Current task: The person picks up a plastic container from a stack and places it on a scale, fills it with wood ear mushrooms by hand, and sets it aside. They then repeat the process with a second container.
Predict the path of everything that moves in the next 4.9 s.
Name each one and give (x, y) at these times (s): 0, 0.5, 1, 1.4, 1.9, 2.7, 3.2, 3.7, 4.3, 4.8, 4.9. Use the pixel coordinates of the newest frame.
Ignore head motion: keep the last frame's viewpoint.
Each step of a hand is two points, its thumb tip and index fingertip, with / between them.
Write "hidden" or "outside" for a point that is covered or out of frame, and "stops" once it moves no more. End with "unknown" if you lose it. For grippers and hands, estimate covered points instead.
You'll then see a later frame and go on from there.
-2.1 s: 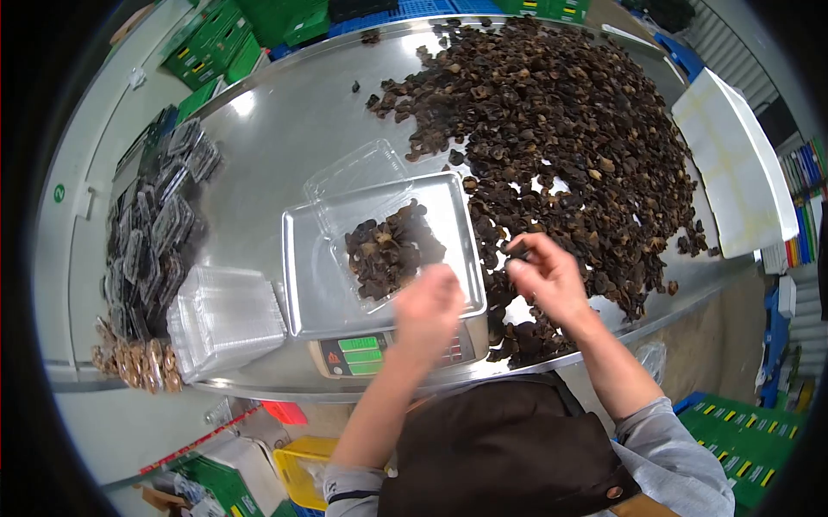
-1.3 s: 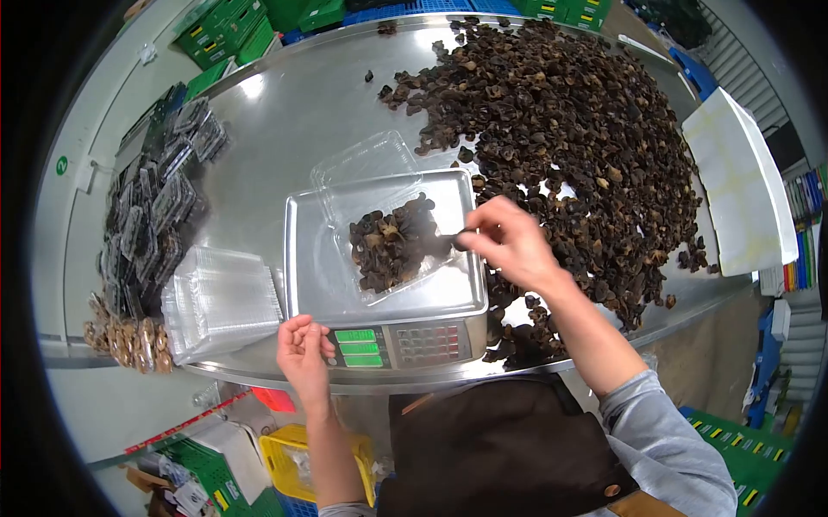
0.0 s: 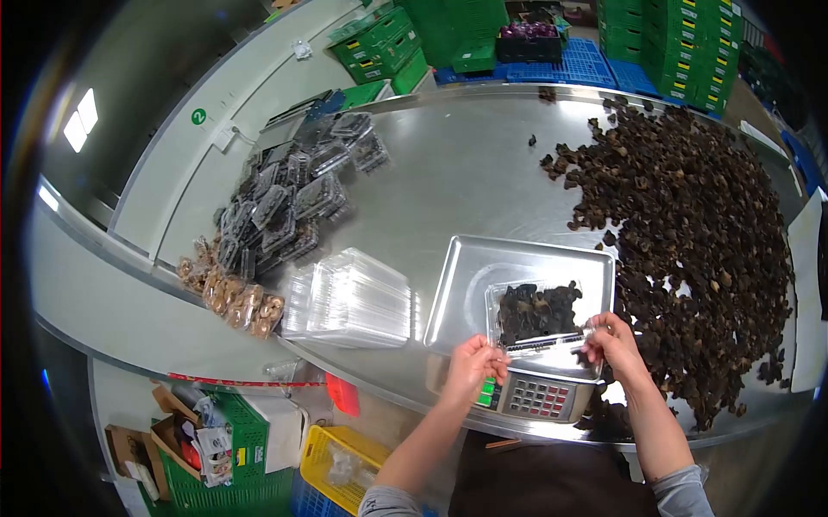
clear plastic clamshell container: hidden hidden (351, 294) (277, 270) (543, 295) (539, 288) stops
handful of wood ear mushrooms: hidden hidden hidden hidden hidden (663, 390) (667, 361) (544, 314) (552, 320) stops
small clump of wood ear mushrooms: hidden hidden hidden hidden hidden hidden hidden hidden (648, 333) (618, 299) (586, 299)
left hand: (495, 346)/(492, 350) (292, 244)/(299, 243) (352, 298)/(350, 310) (321, 304)/(324, 299) (598, 396)/(617, 370) (645, 395)/(676, 355) (657, 373)/(670, 335) (532, 334)/(538, 291) (484, 318)/(477, 286) (534, 328)/(527, 295) (536, 328)/(528, 295)
right hand: (590, 338)/(588, 324) (585, 366)/(578, 360) (579, 390)/(571, 385) (587, 407)/(580, 401) (699, 350)/(713, 339) (662, 409)/(688, 367) (661, 379)/(679, 346) (550, 345)/(557, 301) (648, 341)/(648, 327) (622, 310)/(623, 295) (590, 300)/(591, 285)

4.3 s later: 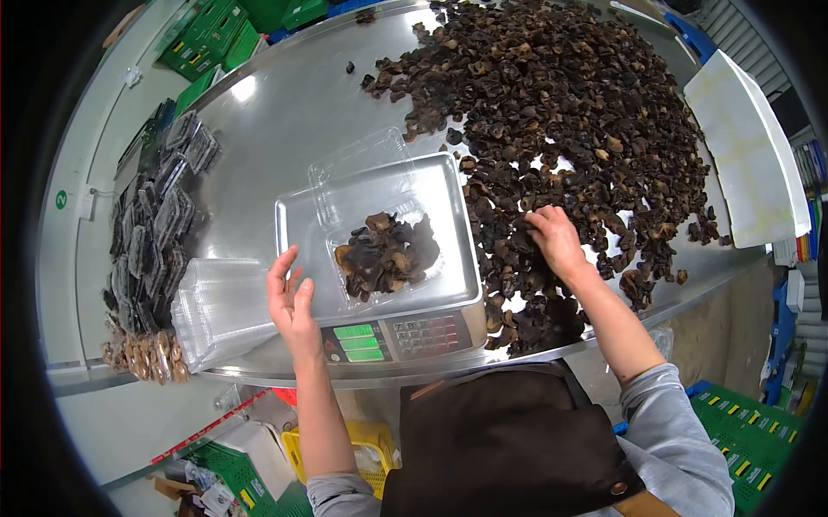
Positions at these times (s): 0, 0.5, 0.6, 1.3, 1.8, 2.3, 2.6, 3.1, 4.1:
clear plastic clamshell container: (373, 222) (373, 222) (373, 222) (373, 222) (373, 222) (381, 215) (377, 209) (397, 257) hidden
small clump of wood ear mushrooms: (530, 225) (459, 203) (417, 217) hidden hidden hidden hidden hidden hidden
left hand: (306, 282)/(290, 251) (369, 270)/(349, 237) (371, 269)/(351, 236) (300, 309)/(294, 295) (313, 305)/(303, 290) (355, 296)/(351, 283) (350, 292)/(349, 282) (351, 306)/(350, 303) (218, 310)/(216, 318)
right hand: (534, 233)/(528, 218) (469, 213)/(465, 196) (421, 216)/(418, 198) (516, 170)/(510, 161) (510, 230)/(496, 201) (433, 210)/(433, 186) (429, 157)/(422, 149) (452, 270)/(450, 249) (453, 308)/(446, 306)

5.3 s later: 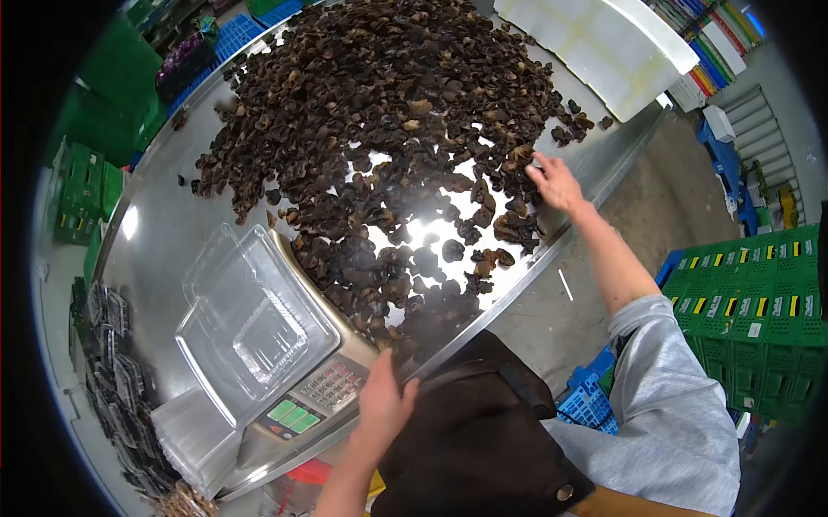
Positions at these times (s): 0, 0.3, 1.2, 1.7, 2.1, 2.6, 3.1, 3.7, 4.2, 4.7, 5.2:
clear plastic clamshell container: (248, 314) (248, 314) (248, 314) (248, 314) (248, 314) (248, 314) (248, 314) (245, 314) (279, 336) (104, 446) hidden
handful of wood ear mushrooms: hidden (441, 281) (244, 357) (242, 356) (242, 356) (242, 356) (242, 356) (242, 356) (245, 358) (99, 455) hidden
small clump of wood ear mushrooms: hidden hidden hidden hidden (397, 268) (266, 316) hidden hidden hidden hidden hidden
left hand: (412, 384)/(387, 351) (441, 343)/(404, 297) (263, 377)/(229, 339) (239, 393)/(206, 356) (211, 345)/(191, 323) (276, 365)/(233, 332) (236, 390)/(197, 373) (239, 401)/(260, 387) (268, 397)/(263, 393) (135, 471)/(135, 467) (189, 437)/(193, 447)
right hand: (531, 170)/(539, 155) (458, 265)/(460, 236) (226, 342)/(230, 331) (255, 326)/(248, 298) (397, 275)/(393, 255) (274, 327)/(270, 303) (242, 296)/(244, 284) (224, 254)/(226, 245) (302, 321)/(297, 309) (295, 329)/(292, 322) (308, 363)/(305, 362)

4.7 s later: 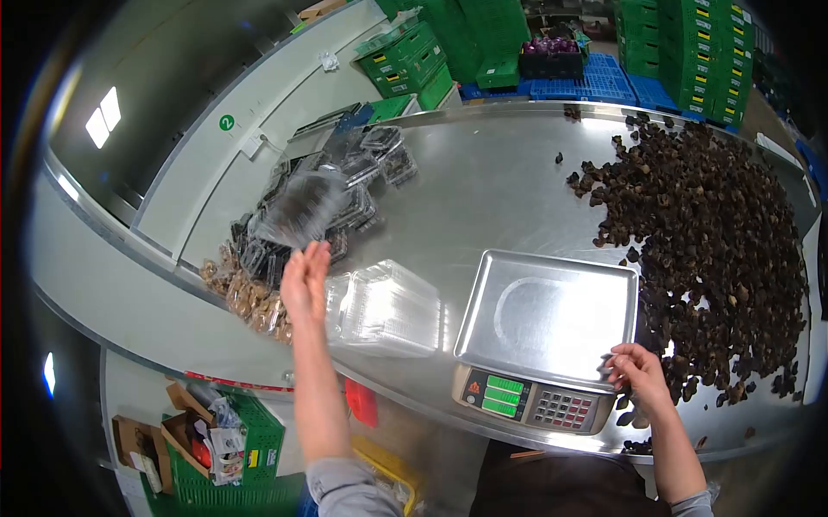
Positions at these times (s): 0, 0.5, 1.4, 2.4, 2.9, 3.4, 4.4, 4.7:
clear plastic clamshell container: hidden (382, 303) (584, 304) stops
handful of wood ear mushrooms: hidden hidden hidden (655, 384) (670, 361) (551, 333) (572, 336) (572, 336)
small clump of wood ear mushrooms: hidden hidden hidden hidden hidden hidden (694, 340) (590, 323)
left hand: (309, 261)/(314, 259) (397, 311)/(383, 316) (544, 371)/(555, 355) (644, 407)/(659, 349) (668, 380)/(677, 340) (552, 352)/(553, 308) (504, 336)/(498, 313) (581, 330)/(577, 302)
right hand: (616, 360)/(612, 352) (596, 387)/(589, 382) (627, 358)/(637, 326) (658, 408)/(672, 362) (675, 375)/(683, 345) (562, 350)/(566, 316) (683, 339)/(684, 331) (571, 342)/(576, 322)

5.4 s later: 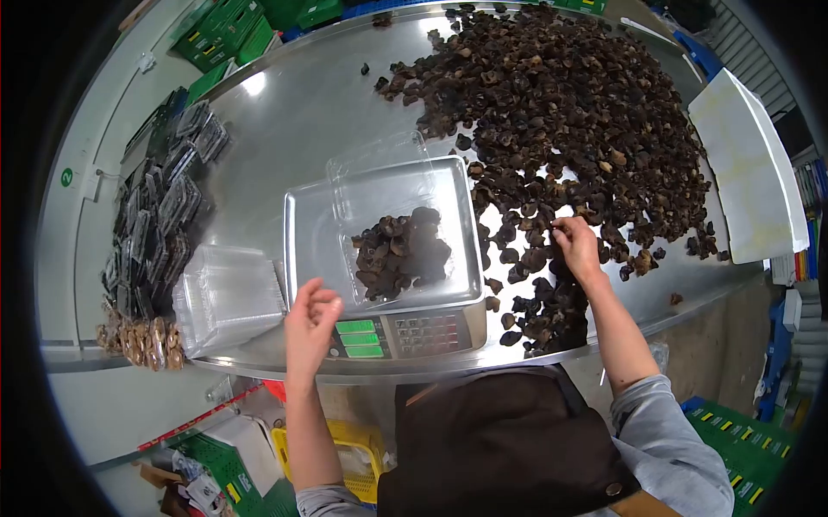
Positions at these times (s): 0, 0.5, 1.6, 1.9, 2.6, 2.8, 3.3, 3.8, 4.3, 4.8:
clear plastic clamshell container: (391, 222) (391, 222) (332, 265) hidden hidden hidden hidden hidden hidden hidden
clear plastic clamshell container: hidden hidden hidden hidden (228, 290) (157, 302) (353, 217) stops
handful of wood ear mushrooms: (400, 255) (400, 255) (337, 257) hidden hidden hidden hidden hidden hidden hidden
left hand: (324, 297)/(312, 279) (376, 289)/(350, 270) (293, 314)/(290, 319) (134, 269)/(143, 263) (197, 294)/(207, 302) (177, 314)/(184, 312) (440, 341)/(440, 311) (541, 342)/(545, 309) (569, 313)/(570, 282) (595, 284)/(613, 250)
right hand: (555, 233)/(555, 223) (409, 260)/(400, 236) (448, 261)/(441, 247) (453, 275)/(443, 273) (481, 296)/(471, 298) (493, 311)/(483, 309) (630, 283)/(637, 266) (704, 245)/(719, 243) (685, 202)/(695, 199) (617, 296)/(624, 267)

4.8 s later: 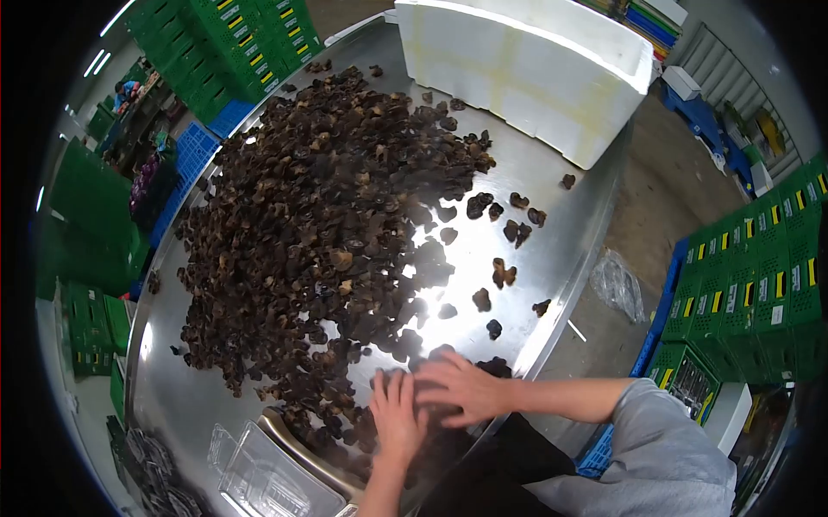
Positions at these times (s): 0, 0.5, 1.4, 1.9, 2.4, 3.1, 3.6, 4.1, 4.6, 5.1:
wood ear mushroom piece: hidden (379, 128) outside hidden hidden hidden hidden hidden hidden hidden
left hand: (423, 410)/(409, 374) (382, 422)/(363, 401) (365, 395)/(353, 376) (367, 290)/(347, 263) (386, 394)/(375, 379) (345, 397)/(336, 384) (375, 413)/(368, 400) (386, 412)/(370, 390) (372, 424)/(341, 397) (375, 429)/(350, 406)
right hand: (443, 415)/(423, 392) (377, 131)/(375, 127) (484, 15)/(463, 20) (363, 177)/(368, 151) (433, 374)/(420, 362) (428, 190)/(425, 173) (500, 291)/(497, 285) (389, 310)/(372, 276) (419, 341)/(391, 339) (406, 344)/(399, 335)

